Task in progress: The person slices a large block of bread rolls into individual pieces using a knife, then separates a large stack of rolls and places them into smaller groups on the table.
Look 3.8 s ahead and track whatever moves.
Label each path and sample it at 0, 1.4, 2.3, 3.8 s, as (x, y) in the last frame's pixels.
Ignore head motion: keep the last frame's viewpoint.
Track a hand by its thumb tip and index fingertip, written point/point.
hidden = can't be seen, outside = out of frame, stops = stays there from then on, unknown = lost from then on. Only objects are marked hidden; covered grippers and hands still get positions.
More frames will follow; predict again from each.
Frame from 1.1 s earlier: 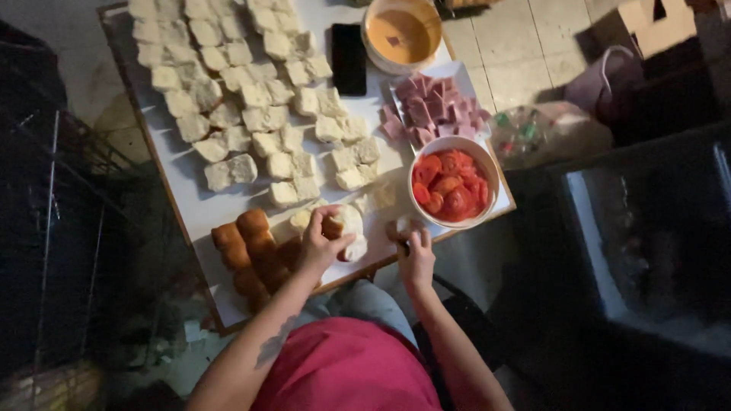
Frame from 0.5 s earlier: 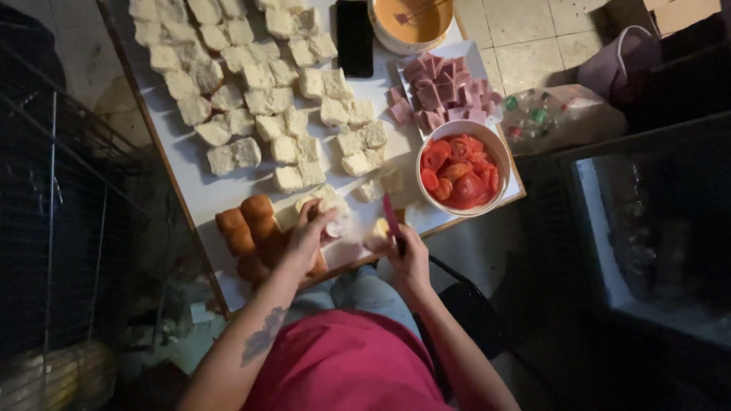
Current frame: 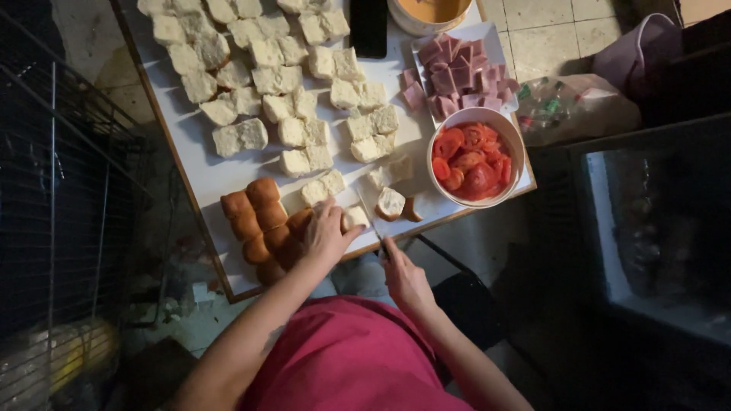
knife with reddish blade: (371, 221) (365, 214) (382, 243) (432, 227)
small bread roll: (355, 217) (334, 199) stops
small bread roll: (391, 203) (391, 203) (371, 224) (350, 221)
left hand: (365, 229)/(343, 216) (322, 214)/(316, 198) (365, 239)/(366, 229) (412, 225)/(417, 214)
right hand: (387, 263)/(385, 237) (383, 256)/(378, 234) (403, 281)/(397, 258) (440, 259)/(437, 233)

